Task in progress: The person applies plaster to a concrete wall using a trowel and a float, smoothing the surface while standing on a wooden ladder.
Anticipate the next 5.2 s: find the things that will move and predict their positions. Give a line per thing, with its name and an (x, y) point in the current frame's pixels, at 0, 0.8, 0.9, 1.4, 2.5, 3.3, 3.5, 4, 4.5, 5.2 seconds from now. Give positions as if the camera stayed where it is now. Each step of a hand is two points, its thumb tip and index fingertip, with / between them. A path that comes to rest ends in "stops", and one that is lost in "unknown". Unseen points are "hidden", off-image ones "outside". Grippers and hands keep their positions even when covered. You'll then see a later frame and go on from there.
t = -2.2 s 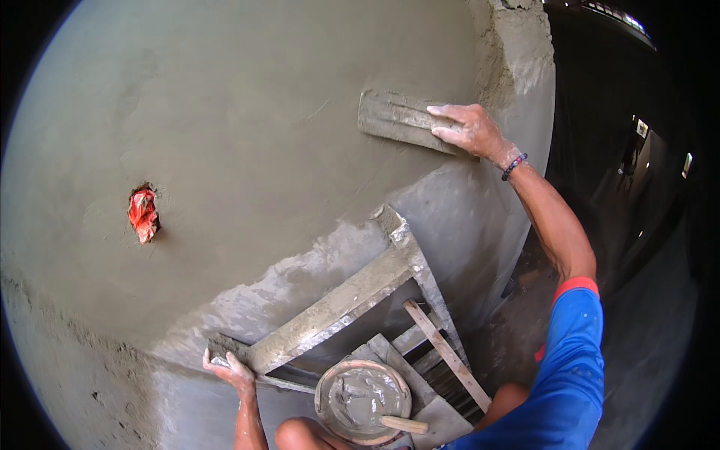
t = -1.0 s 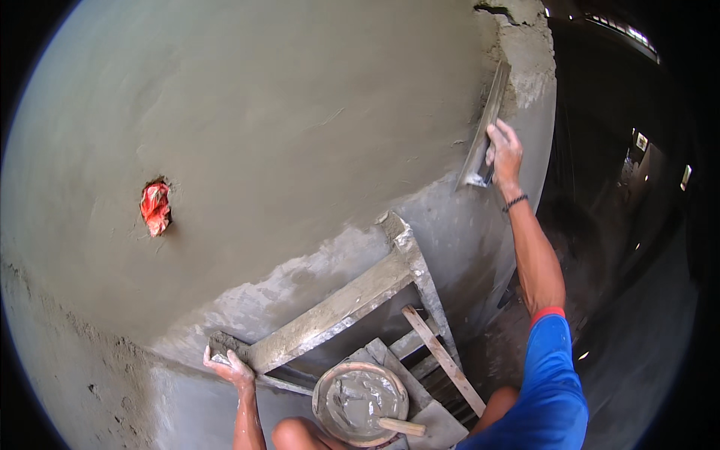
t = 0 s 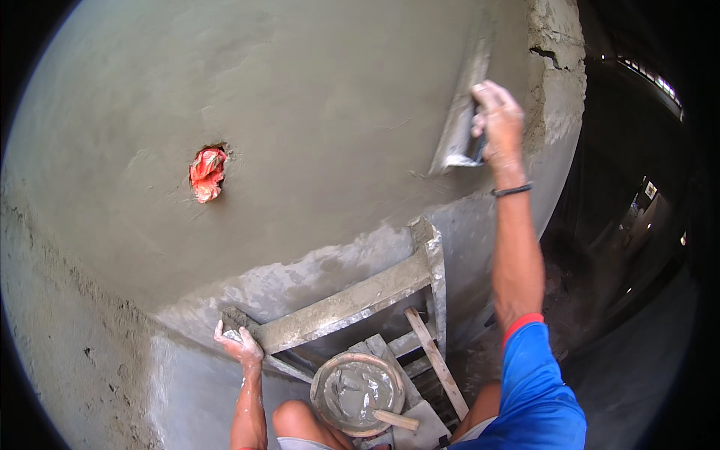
long steel plastering trowel: (464, 110) (362, 22) (290, 100) outside (330, 15) outside (137, 125) (93, 119) (150, 258) (218, 271)
left hand: (241, 330)/(218, 321) (248, 328)/(225, 321) (247, 328)/(224, 320) (250, 328)/(227, 319) (255, 326)/(231, 316) (261, 321)/(236, 316) stops
right hand: (475, 89)/(478, 84) (370, 19)/(377, 2) (326, 105)/(323, 77) outside (342, 10)/outside outside (145, 104)/(146, 92) (76, 122)/(80, 109) (178, 262)/(163, 238) (235, 278)/(211, 253)

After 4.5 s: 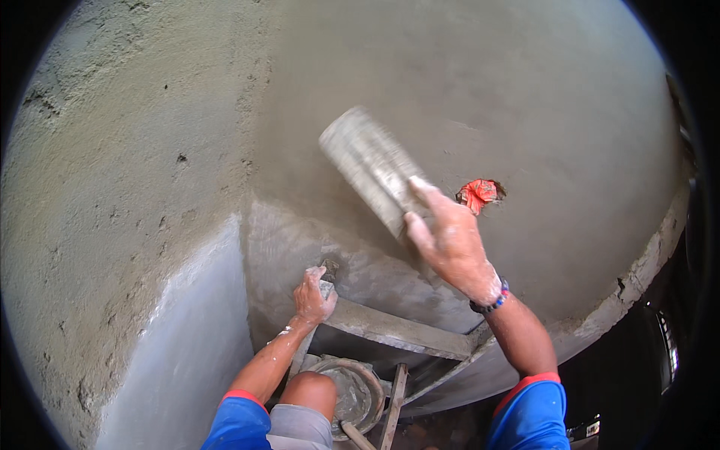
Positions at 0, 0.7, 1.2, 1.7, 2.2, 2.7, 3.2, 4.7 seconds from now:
long steel plastering trowel: (382, 186) (384, 240) (407, 248) (473, 249) (488, 294) (527, 308) (511, 382) (479, 416)
left hand: (332, 290)/(322, 269) (331, 289)/(321, 268) (326, 289)/(317, 267) (322, 290)/(312, 267) (315, 287)/(306, 264) (306, 285)/(297, 261) (306, 281)/(295, 257) (309, 277)/(294, 257)
right hand: (413, 219)/(419, 192) (391, 256)/(394, 224) (414, 274)/(421, 246) (476, 276)/(476, 249) (500, 310)/(500, 287) (531, 316)/(531, 299) (511, 392)/(522, 381) (490, 416)/(485, 410)

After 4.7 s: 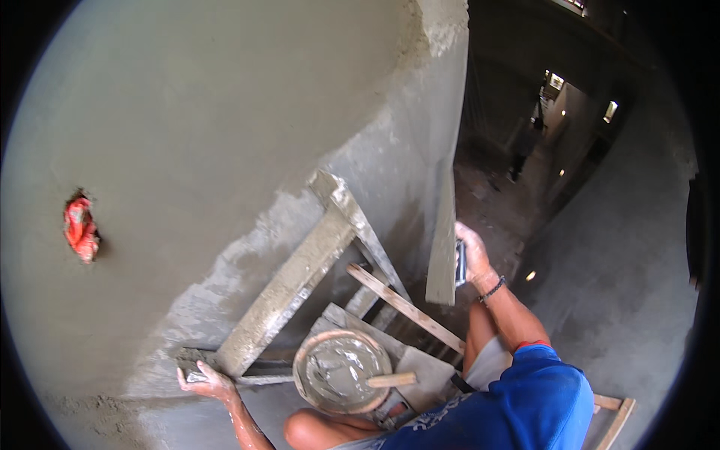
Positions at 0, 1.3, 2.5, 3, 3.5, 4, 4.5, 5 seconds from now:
long steel plastering trowel: (446, 238) (400, 77) (352, 96) (394, 172) (421, 176) (427, 196) (453, 191) (494, 221)
left hand: (197, 361)/(178, 368) (191, 369)/(172, 373) (191, 368)/(170, 372) (192, 367)/(171, 372) (198, 363)/(177, 365) (205, 357)/(183, 359) (215, 360)/(184, 369) (220, 373)/(195, 344)
right hand: (454, 227)/(443, 225) (399, 80)/(400, 76) (363, 113)/(373, 101) (403, 162)/(400, 162) (423, 168)/(426, 172) (441, 186)/(427, 186) (463, 198)/(443, 193) (505, 226)/(479, 224)

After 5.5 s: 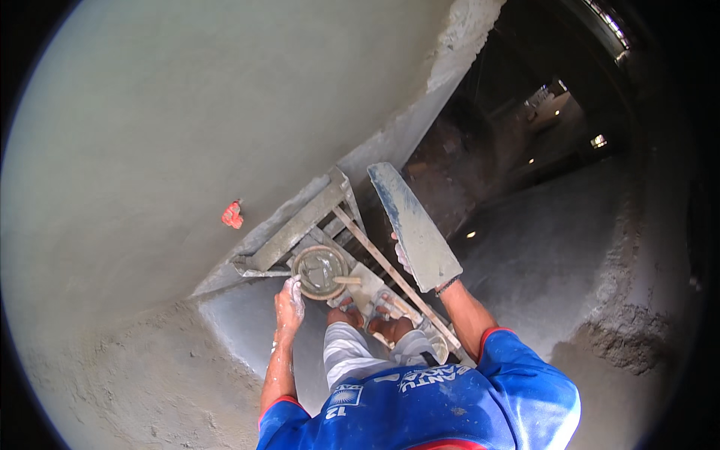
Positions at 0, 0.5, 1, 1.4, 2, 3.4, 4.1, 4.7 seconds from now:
long steel plastering trowel: (414, 228) (441, 272) (448, 352) (433, 391) (437, 374) (435, 352) (429, 363) (434, 361)
orange-brown wooden float: hidden hidden hidden hidden hidden (440, 350) (442, 361) (446, 367)
left hand: (297, 283)/(298, 280) (302, 343)/(302, 344) (301, 333)/(301, 335) (305, 323)/(303, 326) (292, 321)/(293, 325) (308, 291)/(306, 292) (292, 313)/(289, 315) (283, 318)/(281, 319)
right hand: (405, 243)/(398, 236) (451, 275)/(443, 273) (452, 350)/(454, 351) (433, 389)/(439, 389) (433, 370)/(433, 373) (444, 348)/(436, 351) (448, 360)/(443, 360) (451, 369)/(447, 367)

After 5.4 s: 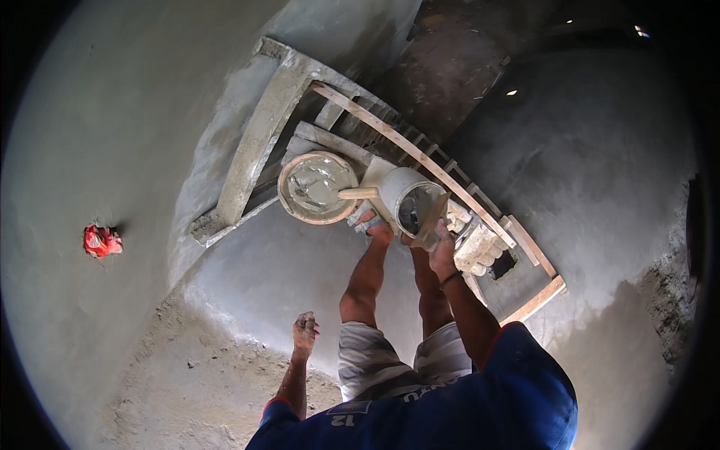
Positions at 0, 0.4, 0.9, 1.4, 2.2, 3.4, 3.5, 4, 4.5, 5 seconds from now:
long steel plastering trowel: (414, 219) (390, 228) (394, 229) (395, 232) (405, 242) (328, 256) (326, 254) (325, 230) (299, 239) (305, 188)
small white plastic bucket: (413, 201) (400, 213) stops
orange-brown wooden float: (430, 222) (403, 215) (427, 225) (408, 199) (407, 179) (353, 250) (352, 253) (355, 263) (434, 231) (427, 242)
left hand: (311, 313)/(313, 312) (345, 278)/(346, 274) (395, 246)/(386, 241) (397, 241)/(394, 244) (406, 266)/(400, 261) (327, 270)/(320, 276) (327, 269)/(322, 273) (324, 276)/(321, 264) (300, 256)/(305, 246) (332, 175)/(331, 174)
right hand: (439, 222)/(430, 217) (415, 217)/(407, 211) (438, 220)/(424, 213) (419, 197)/(403, 199) (414, 176)/(406, 182) (355, 238)/(346, 235) (357, 241)/(347, 239) (366, 252)/(353, 244) (450, 231)/(434, 228) (438, 240)/(427, 240)

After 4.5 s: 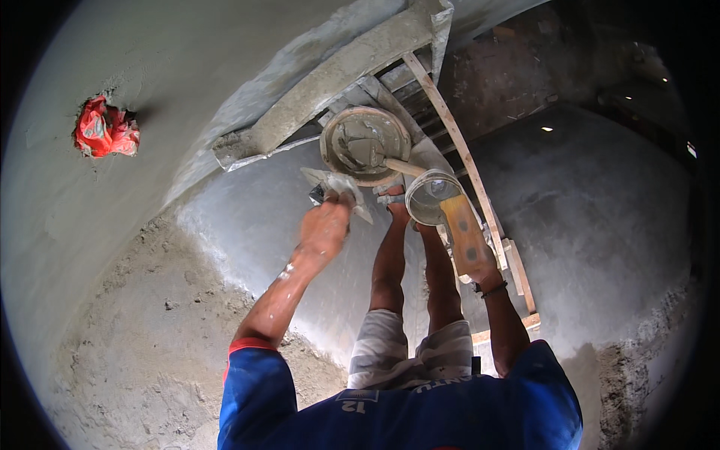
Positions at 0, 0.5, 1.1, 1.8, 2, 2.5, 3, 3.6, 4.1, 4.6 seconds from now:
long steel plastering trowel: (336, 193) (349, 141) (342, 140) (352, 137) stops
orange-brown wooden float: (465, 234) (450, 240) (427, 213) (426, 213) (446, 212) (540, 186) hidden hidden hidden hidden
left hand: (340, 215)/(348, 205) (388, 140)/(386, 138) (371, 144)/(374, 134) (377, 156)/(374, 133) (361, 186)/(355, 165) (243, 258)/(207, 232) unknown
right hand: (481, 240)/(465, 232) (461, 242)/(450, 238) (426, 220)/(430, 211) (425, 211)/(430, 202) (451, 227)/(449, 212) (566, 210)/(536, 180) unknown

